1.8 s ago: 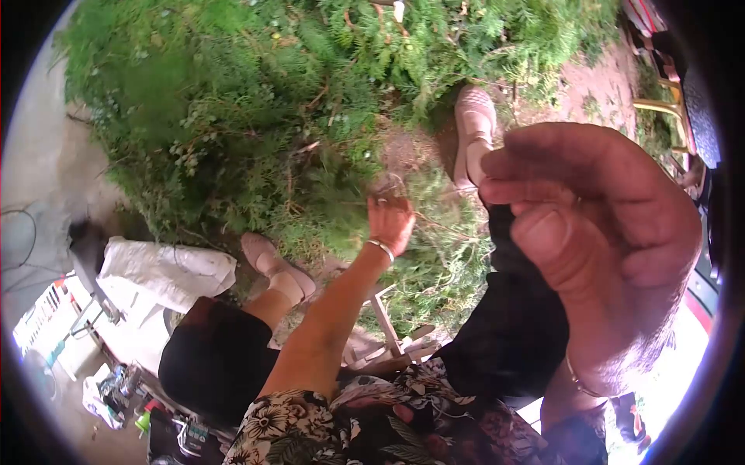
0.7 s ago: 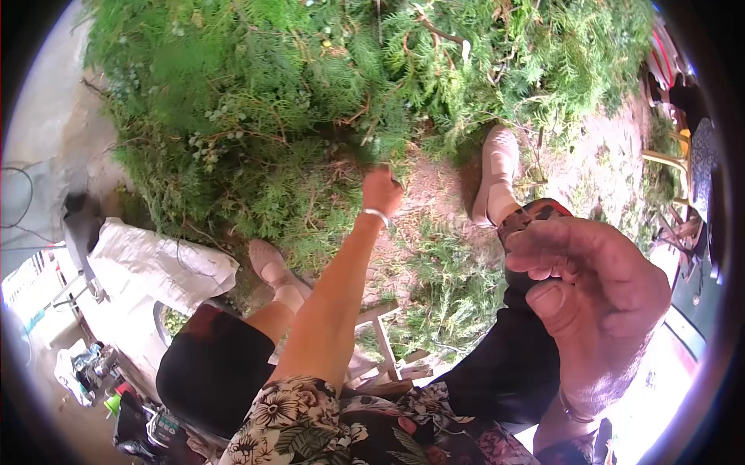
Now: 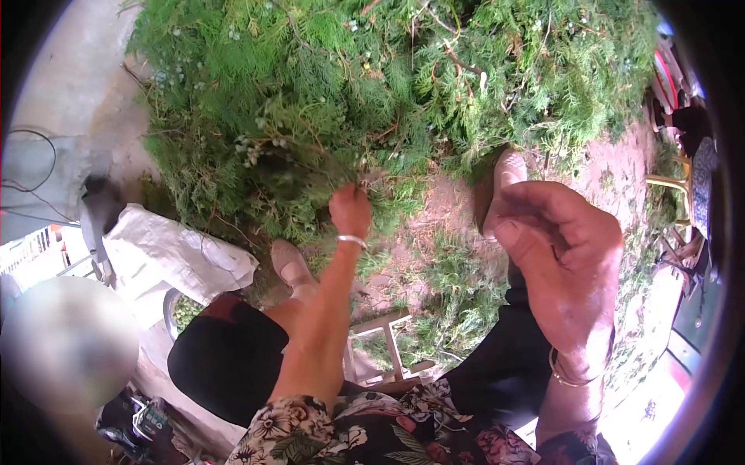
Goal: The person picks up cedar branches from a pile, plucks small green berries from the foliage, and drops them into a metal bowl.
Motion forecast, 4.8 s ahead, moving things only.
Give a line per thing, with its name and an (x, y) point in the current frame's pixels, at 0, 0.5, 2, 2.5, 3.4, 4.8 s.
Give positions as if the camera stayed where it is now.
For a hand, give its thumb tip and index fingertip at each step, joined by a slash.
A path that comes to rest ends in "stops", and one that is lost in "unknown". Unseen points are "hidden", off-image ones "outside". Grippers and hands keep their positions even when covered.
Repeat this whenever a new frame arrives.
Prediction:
cedar branch with berries: (309, 163) (346, 236) (288, 173) (254, 195) (268, 213) (301, 160)
left hand: (363, 189)/(358, 194) (295, 244)/(299, 263) (201, 212)/(210, 189) (172, 196)/(186, 201) (156, 203)/(166, 187) (314, 260)/(297, 248)
right hand: (505, 228)/(509, 194) (444, 190)/(467, 216) (312, 260)/(312, 254) (301, 298)/(300, 292) (336, 306)/(317, 285) (318, 259)/(321, 262)

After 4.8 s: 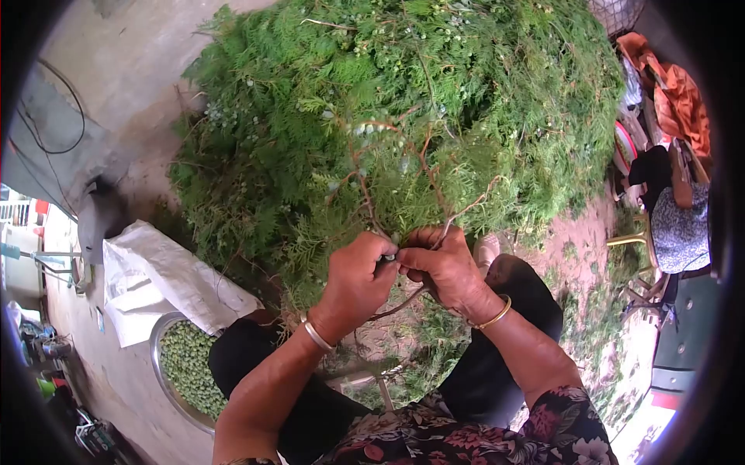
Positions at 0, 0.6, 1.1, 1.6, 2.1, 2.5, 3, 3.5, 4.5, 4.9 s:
cedar branch with berries: (402, 203) (414, 198) (396, 195) (363, 221) (388, 231) (402, 230) (419, 283) (417, 285) (422, 264) (410, 260)
handful of small green berries: (384, 257) (368, 254) (341, 229) hidden hidden hidden hidden (358, 244) (338, 242) (330, 241)
left hand: (394, 260)/(389, 250) (393, 256)/(395, 250) (320, 198)/(345, 216) (386, 249)/(379, 259) (392, 256)/(385, 260) (417, 269)/(405, 270) (391, 247)/(391, 238) (352, 229)/(371, 233) (407, 263)/(407, 267) (335, 216)/(354, 225)
right hand: (402, 255)/(400, 259) (401, 267)/(396, 269) (392, 269)/(390, 269) (379, 285)/(384, 269) (403, 233)/(402, 237) (426, 213)/(420, 221) (403, 246)/(407, 261) (401, 261)/(415, 272) (418, 214)/(406, 223) (424, 210)/(414, 217)

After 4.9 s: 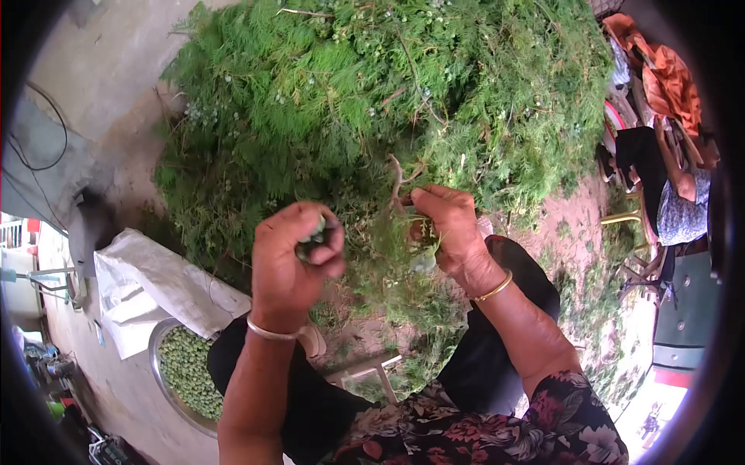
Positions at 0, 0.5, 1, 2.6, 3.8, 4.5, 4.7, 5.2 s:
cedar branch with berries: (402, 250) (417, 247) (412, 240) (402, 230) (352, 420) (401, 257) (416, 263) (412, 336)
handful of small green berries: (314, 236) (388, 254) (357, 251) (385, 282) hidden hidden hidden hidden
left hand: (318, 209)/(338, 217) (414, 253)/(402, 243) (366, 229)/(371, 228) (406, 274)/(398, 265) (321, 406)/(345, 398) (387, 270)/(378, 251) (416, 277)/(413, 276) (475, 415)/(502, 404)
right hand: (413, 196)/(403, 204) (410, 198)/(408, 213) (417, 191)/(412, 194) (427, 209)/(418, 197) outside (430, 255)/(424, 258) (456, 246)/(447, 248) (607, 316)/(538, 333)

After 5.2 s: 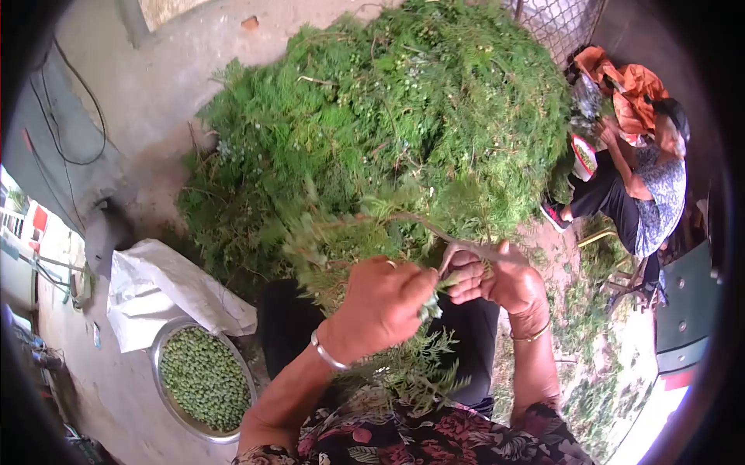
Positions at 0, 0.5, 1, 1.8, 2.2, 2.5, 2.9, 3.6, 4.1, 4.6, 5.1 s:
cedar branch with berries: (372, 238) (387, 356) (393, 353) (374, 366) (382, 361) (381, 359) (407, 383) (376, 359) (389, 353) (341, 357) (351, 351)
handful of small green berries: hidden hidden hidden hidden hidden hidden (398, 357) (386, 357) (379, 357) (366, 378) (355, 395)
left hand: (419, 299)/(431, 280) (387, 419)/(412, 400) (394, 409)/(407, 388) (464, 362)/(470, 351) (470, 353)/(469, 349) (477, 354)/(474, 347) (406, 360)/(415, 353) (494, 374)/(496, 358) (382, 364)/(385, 356) (393, 407)/(392, 394) (362, 403)/(363, 395)
right hand: (506, 235)/(462, 258) (459, 375)/(465, 374) (476, 317)/(479, 308) (484, 338)/(476, 332) (474, 345)/(471, 335) (474, 348)/(470, 338) (499, 345)/(489, 335) (503, 356)/(476, 335) (477, 340)/(471, 338) (380, 360)/(386, 368) (398, 355)/(393, 350)

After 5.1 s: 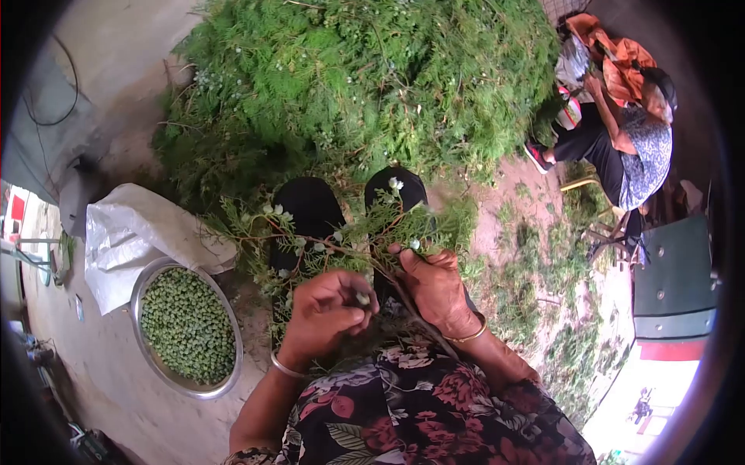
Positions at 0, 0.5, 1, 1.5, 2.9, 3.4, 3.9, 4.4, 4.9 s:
cedar branch with berries: (349, 250) (334, 253) (366, 256) (327, 254) (366, 256) (326, 239) (335, 256) (298, 265) (295, 267)
handful of small green berries: (360, 299) hidden hidden hidden hidden hidden hidden hidden (348, 284)
left hand: (369, 309)/(369, 299) (408, 266)/(401, 253) (353, 231)/(353, 227) (420, 266)/(414, 242) (352, 241)/(354, 242) (360, 259)/(363, 263) (325, 258)/(336, 267) (356, 262)/(357, 251) (344, 254)/(351, 253)
right hand: (403, 252)/(397, 245) (403, 275)/(398, 271) (408, 271)/(397, 273) (401, 282)/(394, 273) (408, 259)/(404, 255) (370, 226)/(368, 223) (383, 247)/(376, 250) (377, 279)/(375, 272) (382, 273)/(379, 270)

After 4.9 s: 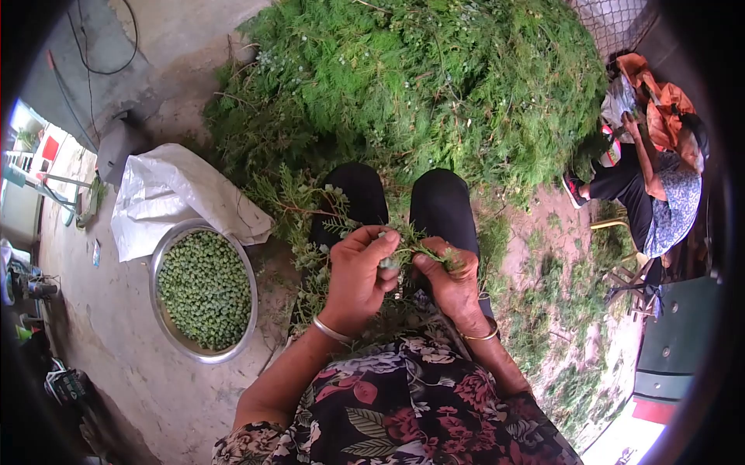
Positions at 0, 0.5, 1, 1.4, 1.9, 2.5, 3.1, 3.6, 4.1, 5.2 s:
cedar branch with berries: (338, 238) (372, 253) (354, 233) (368, 253) (360, 260) (354, 259) (367, 262) (368, 265) (359, 257) (354, 244)
handful of small green berries: (385, 262) (385, 252) (385, 242) (337, 254) hidden hidden hidden hidden hidden hidden
left hand: (388, 232)/(393, 233) (335, 208)/(342, 209) (401, 245)/(395, 241) (336, 238)/(342, 237) (265, 222)/(269, 219) (304, 230)/(299, 220) (358, 211)/(356, 218) (371, 237)/(368, 245) (323, 256)/(328, 249) (336, 253)/(343, 258)
right hand: (417, 259)/(415, 256) (424, 253)/(421, 257) (425, 246)/(421, 255) (434, 247)/(430, 255) (429, 285)/(426, 271) (433, 305)/(416, 290) (443, 303)/(423, 287) (431, 303)/(419, 292) (436, 291)/(431, 278) (368, 271)/(368, 269)

